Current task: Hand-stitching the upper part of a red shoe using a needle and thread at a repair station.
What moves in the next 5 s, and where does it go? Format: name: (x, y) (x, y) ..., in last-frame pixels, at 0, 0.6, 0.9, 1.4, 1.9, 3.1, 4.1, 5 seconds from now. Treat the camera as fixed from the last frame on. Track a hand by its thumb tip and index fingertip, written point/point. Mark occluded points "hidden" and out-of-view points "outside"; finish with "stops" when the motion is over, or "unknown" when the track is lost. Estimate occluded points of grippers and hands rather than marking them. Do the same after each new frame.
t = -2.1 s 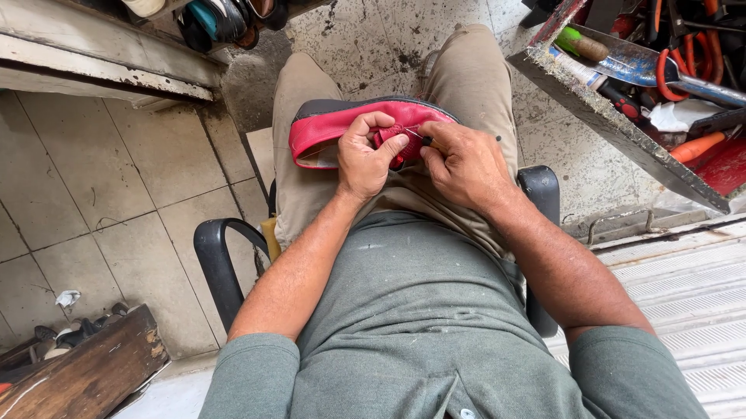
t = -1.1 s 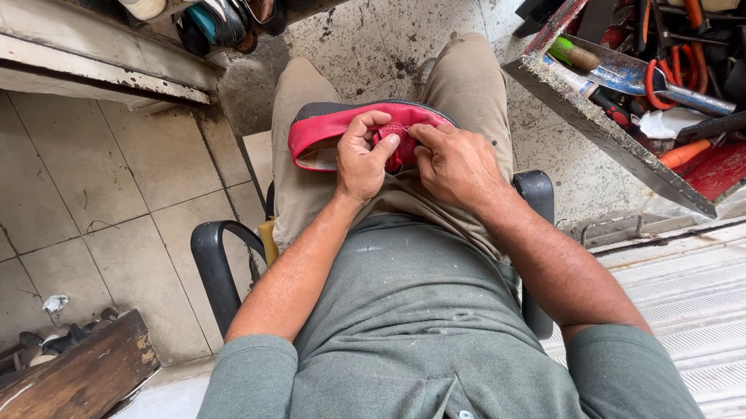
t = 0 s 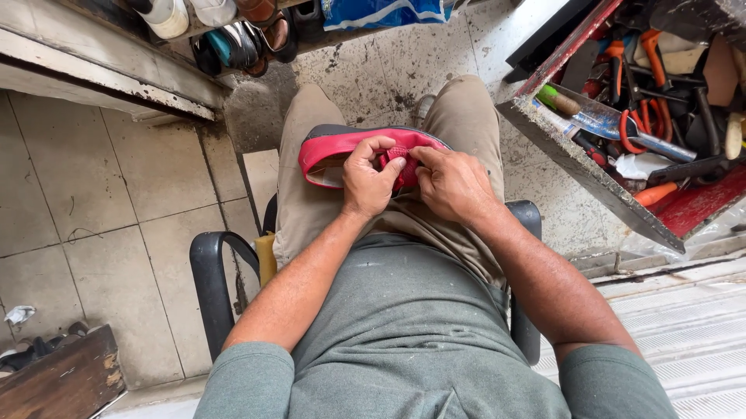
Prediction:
red leather loafer: (375, 155) (374, 156) (374, 158) (375, 159) (374, 161) (379, 162) (384, 154) (387, 138)
stitching awl with dark handle: hidden hidden hidden (419, 163) (413, 162) hidden (438, 183) (444, 130)
left hand: (401, 160)/(394, 142) (399, 164)/(400, 146) (404, 167)/(407, 149) (399, 165)/(396, 141) (397, 168)/(398, 144) (409, 174)/(405, 156) (401, 171)/(397, 152) (368, 121)/(368, 124)
right hand: (421, 171)/(414, 162) (419, 173)/(412, 166) (417, 171)/(414, 164) (419, 174)/(420, 162) (411, 174)/(418, 161) (412, 178)/(408, 164) (442, 191)/(426, 167) (430, 138)/(432, 129)

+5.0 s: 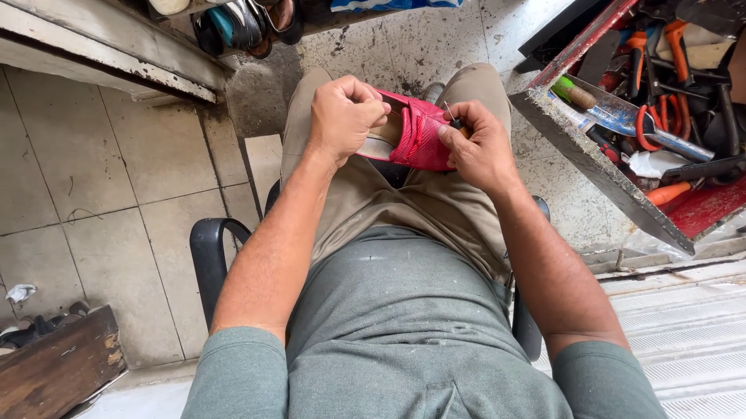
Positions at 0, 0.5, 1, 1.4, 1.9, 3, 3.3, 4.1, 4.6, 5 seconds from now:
stitching awl with dark handle: (456, 121) (460, 123) (459, 123) (455, 127) (450, 114) (462, 138) (461, 139) (429, 141) (428, 151) (427, 159)
thin red thread: (394, 119) (388, 122) (427, 118) hidden hidden hidden hidden (385, 138) (378, 128) (377, 117)
left hand: (378, 110)/(378, 113) (369, 112)/(369, 92) (369, 113)/(372, 127) (383, 114)/(385, 120) (388, 122)/(388, 131) (380, 122)/(382, 124) (380, 126)/(379, 131) (374, 125)/(377, 134) (375, 123)/(378, 130) (366, 134)/(369, 121)
right hand: (441, 129)/(444, 120) (442, 127)/(447, 123) (442, 127)/(447, 124) (438, 132)/(440, 127) (430, 117)/(433, 108) (448, 150)/(454, 137) (446, 150)/(453, 138) (427, 158)/(437, 126) (389, 131)/(385, 113) (386, 92)/(380, 91)

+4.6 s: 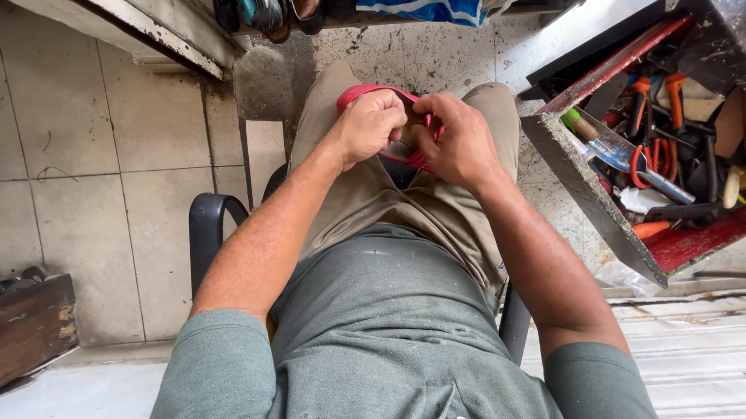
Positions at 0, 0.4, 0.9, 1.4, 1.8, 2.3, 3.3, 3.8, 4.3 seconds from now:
thin red thread: (406, 126) (410, 114) (368, 99) (382, 87) (382, 99) (391, 101) (417, 114) (417, 119) (406, 127)
left hand: (403, 120)/(404, 128) (394, 129)/(399, 117) (404, 121)/(410, 114) (401, 122)/(394, 135) (397, 123)/(389, 130) (403, 118)/(389, 119) (410, 116)/(417, 114) (422, 120)/(411, 131) (388, 108)/(395, 115)
right hand: (416, 130)/(416, 112) (425, 90)/(421, 88) (389, 92)/(378, 99) (400, 86)/(399, 88) (399, 95)/(396, 100) (399, 87)/(405, 101) (418, 123)/(422, 122) (420, 120)/(431, 119) (445, 166)/(459, 141)

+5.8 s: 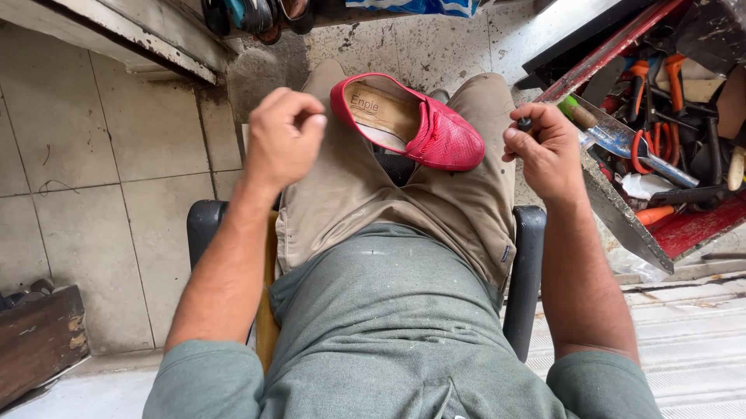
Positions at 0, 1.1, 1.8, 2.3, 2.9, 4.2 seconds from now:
stitching awl with dark handle: (523, 123) (509, 132) (578, 98) (509, 107) (456, 109) (489, 134)
thin red thread: (361, 120) (357, 118) (314, 110) hidden hidden hidden
left hand: (316, 119)/(320, 114) (315, 118)/(327, 129) (153, 114)/(162, 123) (162, 97)/(139, 85) (405, 108)/(413, 106) (405, 146)/(391, 151)
right hand: (509, 131)/(514, 115) (493, 135)/(497, 122) (558, 100)/(564, 94) (485, 113)/(486, 105) (448, 121)/(449, 122) (468, 138)/(471, 140)

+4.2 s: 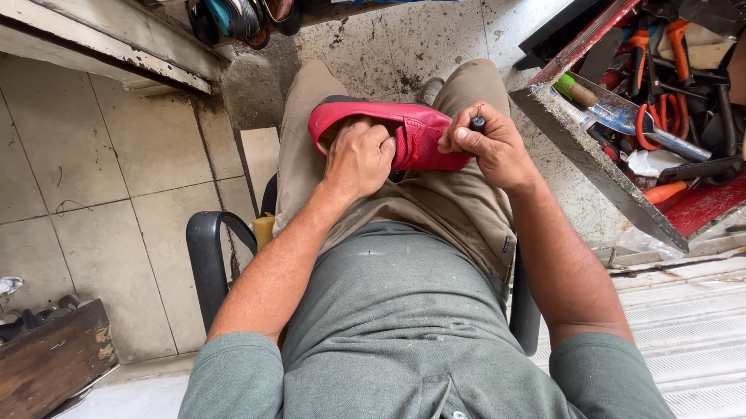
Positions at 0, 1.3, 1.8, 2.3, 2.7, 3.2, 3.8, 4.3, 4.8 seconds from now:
stitching awl with dark handle: (477, 123) (473, 150) (480, 138) (474, 141) (475, 134) (478, 130) stops
left hand: (394, 142)/(380, 148) (389, 140)/(379, 159) (391, 138)/(377, 159) (388, 136)/(379, 156) (392, 134)/(380, 155) (393, 130)/(380, 155) (386, 136)/(366, 155) (374, 118)/(354, 148) (387, 118)/(370, 150)
right hand: (455, 129)/(459, 131) (438, 153)/(439, 157) (445, 139)/(446, 146) (442, 146)/(444, 153) (444, 136)/(446, 143) (447, 128)/(451, 137) (450, 123)/(451, 131) stops

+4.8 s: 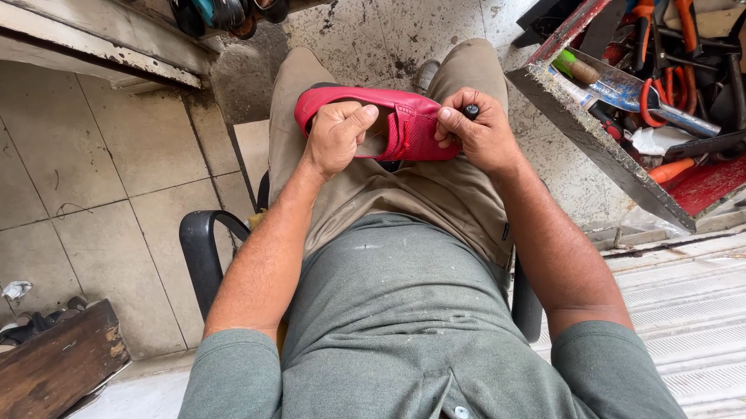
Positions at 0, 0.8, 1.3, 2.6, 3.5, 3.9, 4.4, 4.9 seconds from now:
left hand: (376, 107)/(360, 141) (380, 119)/(363, 138) (385, 124)/(373, 147) stops

